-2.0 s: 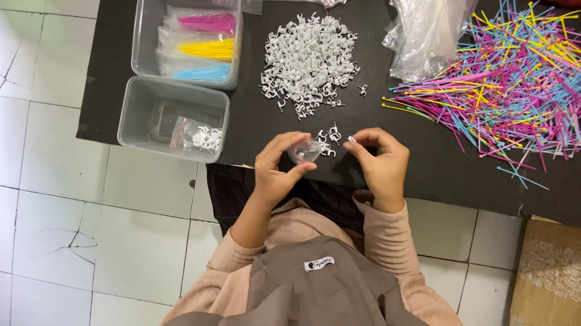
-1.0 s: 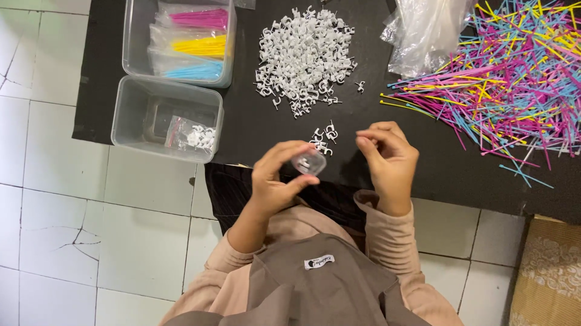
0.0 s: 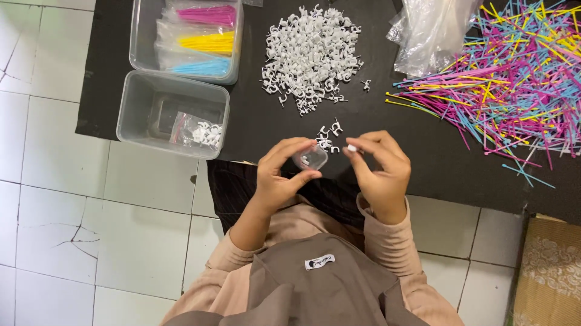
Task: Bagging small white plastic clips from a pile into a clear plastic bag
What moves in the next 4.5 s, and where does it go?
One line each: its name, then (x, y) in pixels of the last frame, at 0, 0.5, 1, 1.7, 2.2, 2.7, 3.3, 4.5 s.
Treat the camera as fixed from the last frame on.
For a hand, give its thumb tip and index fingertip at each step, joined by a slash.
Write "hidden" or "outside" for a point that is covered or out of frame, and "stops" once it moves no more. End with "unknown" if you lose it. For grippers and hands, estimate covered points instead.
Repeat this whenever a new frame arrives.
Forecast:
small clear zip bag: (310, 158) (330, 169) (324, 168) (294, 152) (301, 153) (338, 174) (315, 158) (335, 169)
white plastic clip: (351, 148) (344, 172) hidden hidden hidden hidden hidden hidden
white plastic clip: (336, 132) (336, 132) (336, 132) (336, 132) (344, 133) (359, 179) hidden hidden
white plastic clip: (336, 125) (336, 125) (336, 125) (336, 125) (336, 125) (336, 125) (336, 125) (364, 169)
left hand: (324, 172)/(312, 143) (341, 184)/(334, 154) (341, 183)/(333, 154) (306, 165)/(293, 137) (314, 167)/(301, 138) (348, 193)/(342, 159) (327, 173)/(318, 144) (344, 186)/(338, 153)
right hand: (343, 146)/(346, 139) (349, 165)/(340, 161) (335, 170)/(332, 162) (347, 134)/(346, 130) (342, 133)/(346, 129) (354, 181)/(366, 175) (351, 127)/(352, 118) (366, 164)/(376, 174)

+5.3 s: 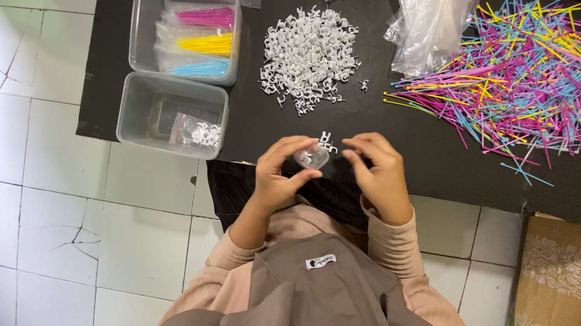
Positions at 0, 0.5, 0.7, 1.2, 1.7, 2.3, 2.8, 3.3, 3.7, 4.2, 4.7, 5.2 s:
small clear zip bag: (311, 157) (305, 154) (310, 156) (333, 173) (327, 168) (288, 147) (306, 151) (339, 173) (320, 162) (299, 153) (315, 159) (330, 165)
white plastic clip: (332, 149) (338, 145) (345, 143) (346, 174) hidden hidden hidden hidden hidden hidden hidden hidden
white plastic clip: hidden hidden hidden hidden hidden (324, 145) (342, 139) (351, 178) hidden hidden hidden hidden
white plastic clip: hidden hidden hidden hidden hidden hidden hidden hidden hidden (323, 144) (358, 156) hidden
left hand: (324, 172)/(313, 143) (318, 167)/(306, 139) (322, 169)/(311, 141) (344, 191)/(337, 159) (338, 183)/(329, 153) (300, 160)/(285, 134) (319, 166)/(307, 139) (346, 190)/(341, 159) (332, 179)/(321, 149) (312, 166)/(297, 138) (328, 175)/(316, 144) (342, 182)/(333, 151)
right hand: (347, 147)/(345, 141) (338, 149)/(341, 145) (341, 146)/(346, 145) (351, 174)/(355, 183) (347, 167)/(349, 172) (323, 148)/(326, 140) (340, 139)/(343, 137) (349, 186)/(358, 180) (353, 145)/(355, 143) (321, 146)/(326, 145) (361, 156)/(361, 147) (352, 170)/(350, 156)

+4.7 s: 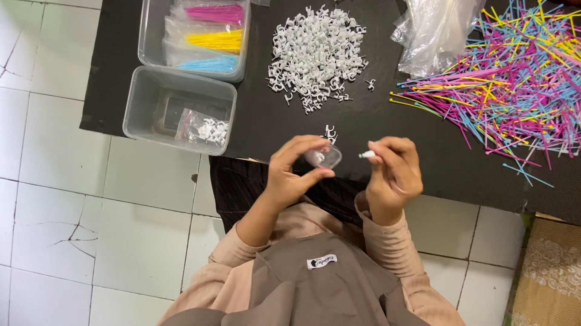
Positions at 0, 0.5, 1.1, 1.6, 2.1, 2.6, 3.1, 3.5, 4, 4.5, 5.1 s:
small clear zip bag: (323, 157) (338, 163) (299, 142) (304, 147) (338, 171) (318, 158) (296, 148) (310, 152) (335, 163) (321, 155) (300, 148)
white plastic clip: hidden hidden (328, 143) (343, 135) (366, 173) hidden hidden hidden hidden hidden hidden
white plastic clip: hidden hidden hidden (333, 135) (333, 135) (333, 135) (335, 134) (352, 143) (390, 155) hidden hidden
left hand: (336, 173)/(325, 142) (350, 180)/(342, 149) (311, 155)/(296, 129) (316, 160)/(302, 133) (350, 189)/(341, 156) (331, 174)/(319, 143) (310, 160)/(294, 134) (322, 166)/(311, 139) (347, 178)/(338, 148) (333, 171)/(323, 140) (314, 160)/(300, 134)
right hand: (370, 154)/(369, 146) (360, 168)/(358, 154) (325, 146)/(330, 140) (344, 134)/(344, 134) (366, 170)/(368, 165) (358, 146)/(357, 138) (331, 138)/(337, 131) (357, 141)/(357, 140) (395, 153)/(389, 156) (362, 140)/(360, 133) (332, 134)/(333, 126)

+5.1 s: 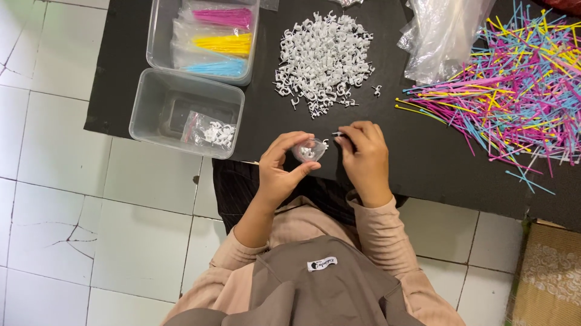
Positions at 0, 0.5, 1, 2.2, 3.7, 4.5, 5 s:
small clear zip bag: (308, 150) (335, 162) (343, 166) (323, 157) (305, 150) (346, 167) (348, 157)
white plastic clip: (338, 133) (380, 167) hidden hidden hidden hidden hidden
white plastic clip: (326, 146) hidden hidden (354, 151) hidden hidden hidden
left hand: (321, 163)/(308, 136) (348, 180)/(336, 147) (355, 184)/(346, 151) (337, 174)/(324, 141) (320, 162)/(304, 134) (359, 186)/(348, 152) (347, 169)/(338, 140)
right hand: (338, 137)/(340, 129) (374, 166)/(380, 162) (365, 169)/(366, 153) (352, 155)/(361, 150) (331, 143)/(337, 139) (373, 168)/(372, 161) (347, 159)/(350, 147)

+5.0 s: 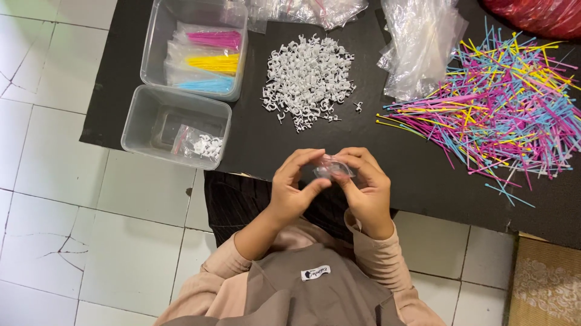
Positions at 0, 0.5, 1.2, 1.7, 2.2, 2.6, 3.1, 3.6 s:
small clear zip bag: (332, 168) (323, 169) (313, 172) (312, 151) (300, 138) (303, 135) (293, 136) (296, 145)
left hand: (332, 180)/(323, 152) (324, 172)/(321, 163) (314, 168)/(314, 167) (304, 153)/(303, 143) (308, 152)/(301, 133) (304, 148)/(301, 136) (299, 146)/(294, 133) (298, 154)/(296, 143)
right hand: (331, 170)/(334, 159) (329, 169)/(331, 166) (323, 164)/(324, 171) (306, 167)/(313, 156) (301, 159)/(308, 142) (303, 155)/(314, 147) (301, 155)/(307, 147) (304, 156)/(307, 153)

